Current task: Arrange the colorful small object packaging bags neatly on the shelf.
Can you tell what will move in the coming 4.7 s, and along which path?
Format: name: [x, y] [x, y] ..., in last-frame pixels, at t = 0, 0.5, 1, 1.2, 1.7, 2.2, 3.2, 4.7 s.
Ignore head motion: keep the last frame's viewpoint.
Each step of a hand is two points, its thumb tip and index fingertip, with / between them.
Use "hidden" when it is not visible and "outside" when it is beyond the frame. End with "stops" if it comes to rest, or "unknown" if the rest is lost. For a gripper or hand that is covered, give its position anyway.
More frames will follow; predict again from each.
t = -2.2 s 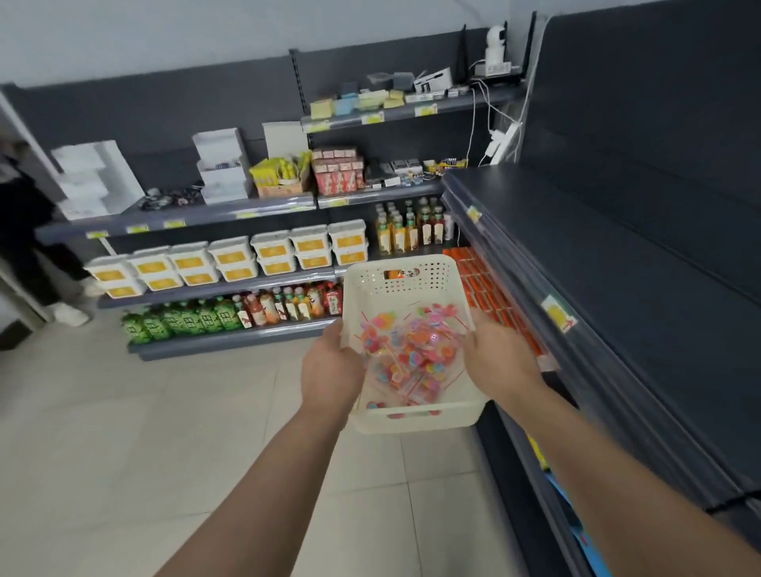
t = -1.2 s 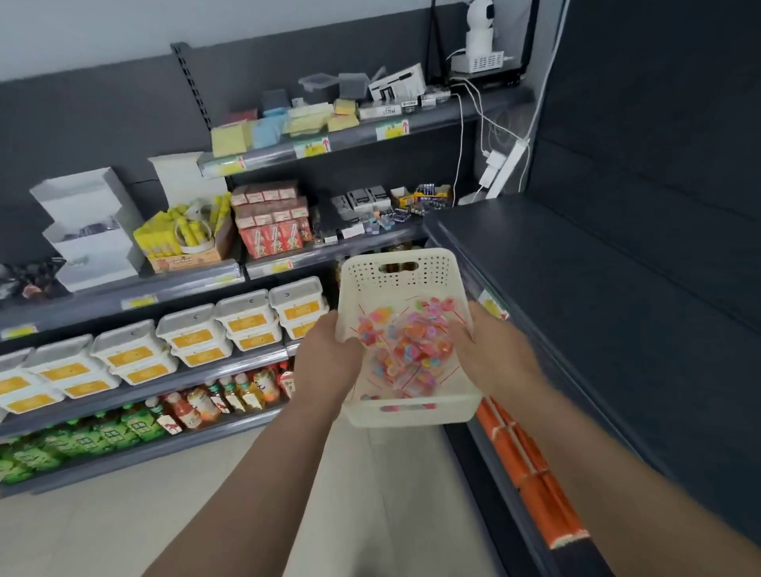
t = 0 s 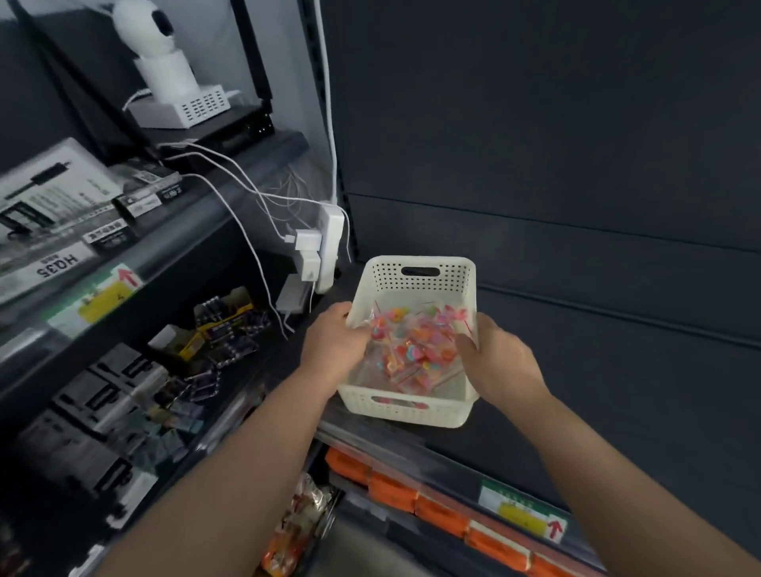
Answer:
white perforated plastic basket: [411, 340] [391, 329] stops
small bag of colorful buttons: hidden hidden hidden [436, 284] [590, 345] [602, 364] [575, 392] [569, 314]
left hand: [376, 321]/[366, 304] [354, 314]/[345, 284] [429, 293]/[409, 311] [431, 275]/[426, 289] [568, 341]/[572, 348] [582, 357]/[588, 361] [559, 367]/[557, 355] [400, 303]/[405, 300]
right hand: [460, 332]/[469, 340] [443, 331]/[434, 334] [491, 378]/[483, 367] [504, 369]/[496, 355] [618, 346]/[598, 350] [617, 376]/[618, 368] [624, 397]/[621, 378] [463, 314]/[451, 297]

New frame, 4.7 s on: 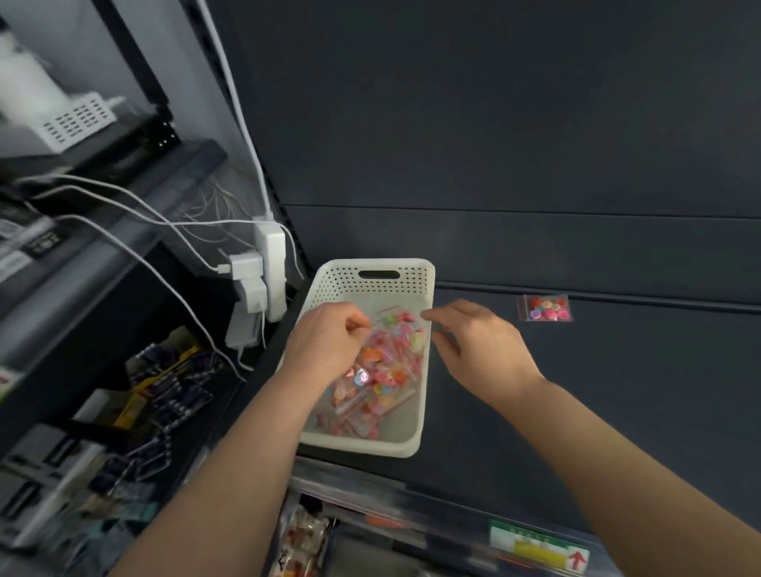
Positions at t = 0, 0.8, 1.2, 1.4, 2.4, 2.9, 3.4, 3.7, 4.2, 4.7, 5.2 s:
small bag of colorful buttons: hidden [459, 310] [570, 335] [594, 350] [541, 319] [540, 312] [548, 312] stops
small bag of colorful buttons: hidden hidden hidden hidden hidden hidden hidden hidden [460, 296] [571, 345] [568, 351]
left hand: [365, 327]/[371, 322] [452, 308]/[455, 289] [566, 339]/[562, 345] [574, 345]/[577, 352] [530, 309]/[507, 300] [505, 276]/[505, 270] [373, 331]/[370, 324] [385, 349]/[386, 327] [423, 286]/[430, 286] [559, 328]/[563, 332] [557, 339]/[561, 341]
right hand: [438, 331]/[421, 313] [460, 334]/[473, 289] [603, 333]/[591, 342] [633, 339]/[621, 352] [567, 311]/[576, 300] [563, 302]/[557, 290] [434, 326]/[427, 318] [435, 322]/[422, 309] [488, 303]/[467, 309] [611, 331]/[598, 344] [609, 329]/[600, 342]

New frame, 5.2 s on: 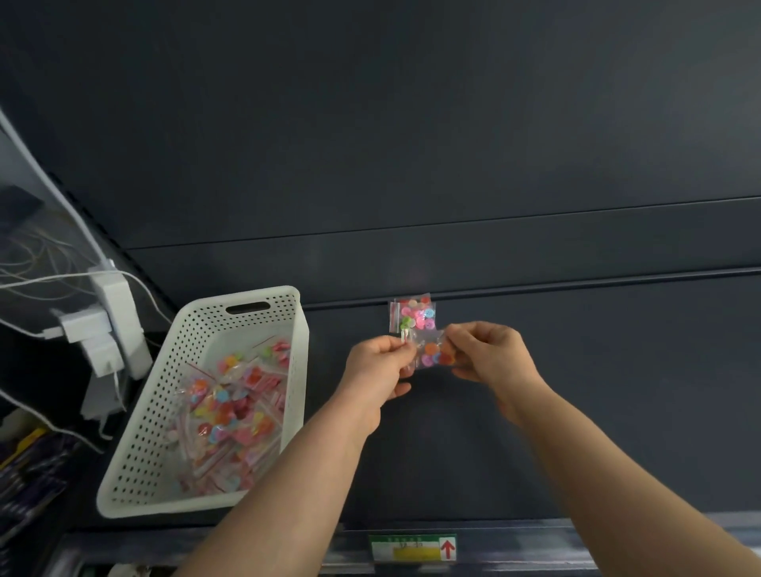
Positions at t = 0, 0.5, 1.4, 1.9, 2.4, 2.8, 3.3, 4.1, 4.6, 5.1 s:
small bag of colorful buttons: [429, 351] [414, 328] [405, 324] [414, 323] [414, 323] [414, 323] [414, 323] [414, 323] hidden hidden
small bag of colorful buttons: hidden hidden hidden hidden hidden [236, 358] [398, 347] [419, 345] [415, 334] [416, 335]
left hand: [411, 343]/[416, 344] [399, 318]/[384, 312] [337, 297]/[338, 292] [235, 388]/[238, 377] [252, 386]/[262, 381] [210, 345]/[218, 348] [364, 338]/[369, 340] [399, 351]/[398, 350] [398, 334]/[376, 326] [313, 329]/[317, 326]
right hand: [450, 327]/[444, 339] [428, 322]/[434, 308] [402, 315]/[394, 318] [280, 357]/[284, 340] [281, 367]/[287, 345] [305, 356]/[293, 345] [426, 332]/[419, 354] [425, 343]/[427, 337] [422, 330]/[442, 312] [374, 331]/[365, 328]

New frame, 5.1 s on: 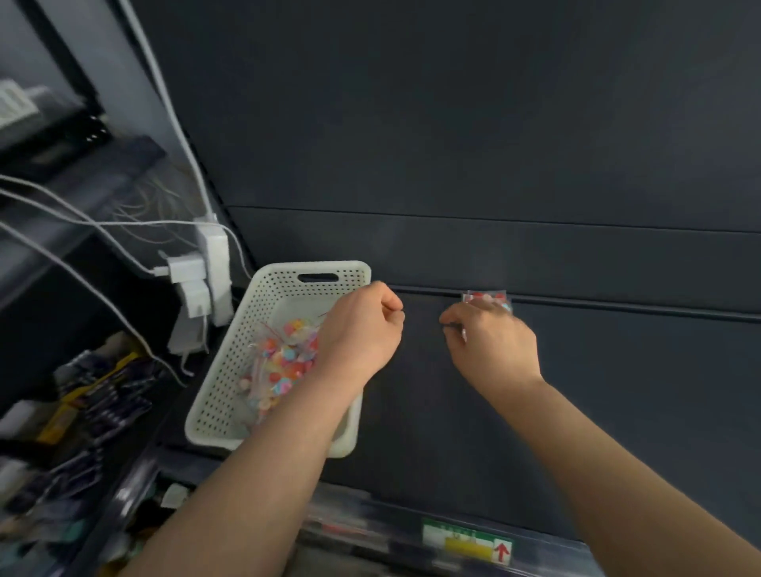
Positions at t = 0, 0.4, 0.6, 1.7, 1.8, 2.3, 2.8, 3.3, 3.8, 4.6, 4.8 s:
small bag of colorful buttons: hidden hidden hidden [505, 367] [505, 371] [493, 341] stops
small bag of colorful buttons: hidden hidden hidden hidden hidden hidden hidden hidden [312, 359] [492, 374] [495, 363]
left hand: [396, 308]/[400, 306] [280, 353]/[282, 343] [283, 353]/[269, 357] [485, 343]/[487, 351] [487, 358]/[487, 355] [479, 331]/[464, 328] [426, 302]/[422, 298] [308, 377]/[306, 369] [323, 350]/[316, 363] [468, 363]/[468, 359] [469, 347]/[461, 335]
right hand: [455, 321]/[444, 316] [353, 347]/[358, 344] [348, 347]/[357, 345] [517, 361]/[518, 355] [520, 362]/[524, 355] [510, 338]/[509, 339] [479, 318]/[470, 311] [345, 346]/[352, 334] [363, 342]/[358, 332] [500, 369]/[505, 376] [511, 357]/[518, 353]

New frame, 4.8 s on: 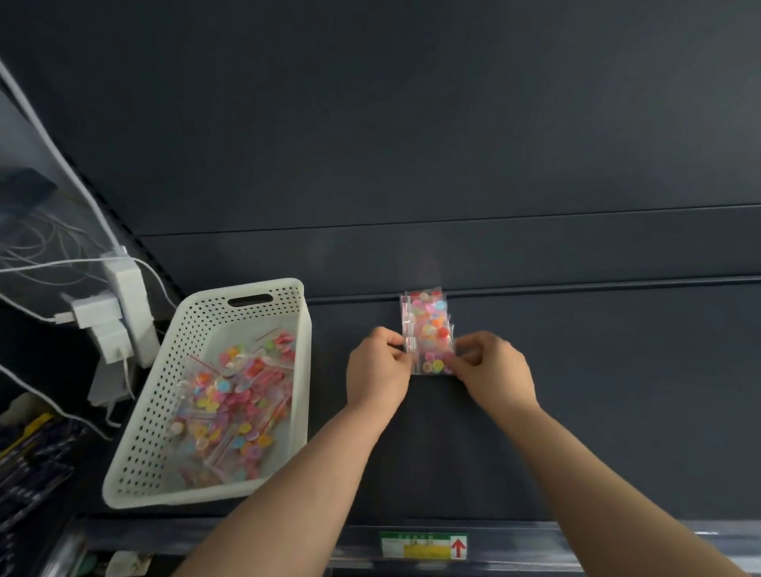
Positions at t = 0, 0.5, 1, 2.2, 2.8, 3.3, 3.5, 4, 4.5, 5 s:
small bag of colorful buttons: hidden hidden hidden [258, 370] [411, 357] [429, 370] [429, 374] [433, 366] [422, 370] [422, 370]
left hand: [408, 349]/[401, 338] [403, 334]/[394, 322] [210, 386]/[215, 381] [235, 360]/[246, 345] [384, 342]/[393, 338] [402, 347]/[402, 349] [402, 351]/[403, 355] [407, 350]/[401, 348] [376, 330]/[375, 324] [241, 428]/[236, 418]
right hand: [447, 353]/[454, 348] [451, 342]/[452, 322] [337, 360]/[331, 365] [312, 352]/[304, 339] [424, 358]/[419, 350] [440, 375]/[441, 364] [444, 388]/[442, 365] [449, 360]/[459, 337] [431, 342]/[419, 331] [289, 383]/[292, 374]

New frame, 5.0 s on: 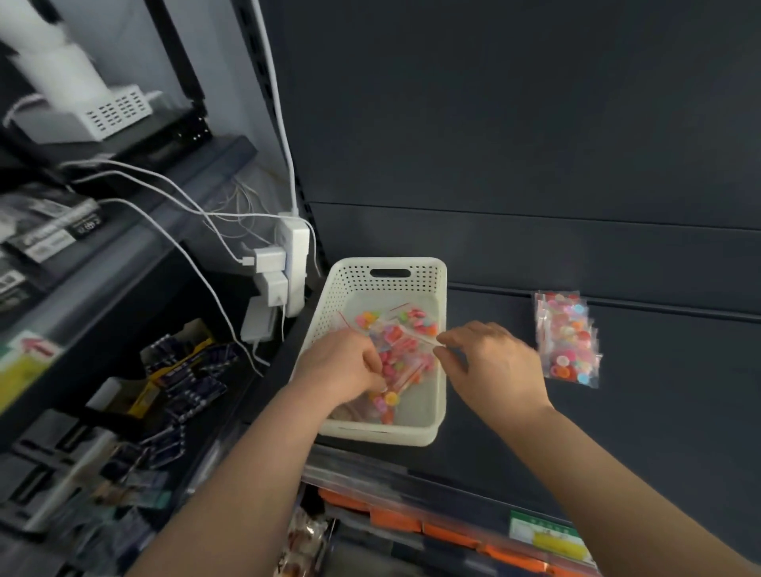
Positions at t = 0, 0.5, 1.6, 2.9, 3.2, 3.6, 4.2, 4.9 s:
small bag of colorful buttons: hidden [388, 347] [576, 375] stops
small bag of colorful buttons: hidden hidden hidden hidden hidden hidden [543, 380] [587, 399]
left hand: [388, 382]/[383, 373] [404, 368]/[386, 353] [551, 358]/[534, 347] [395, 320]/[375, 322] [367, 306]/[366, 306] [395, 320]/[385, 323] [549, 384]/[525, 319] [560, 379]/[565, 384]
right hand: [439, 351]/[441, 343] [444, 348]/[441, 333] [599, 367]/[601, 358] [431, 370]/[444, 362] [432, 368]/[445, 366] [431, 367]/[447, 365] [566, 375]/[559, 381] [618, 390]/[604, 401]

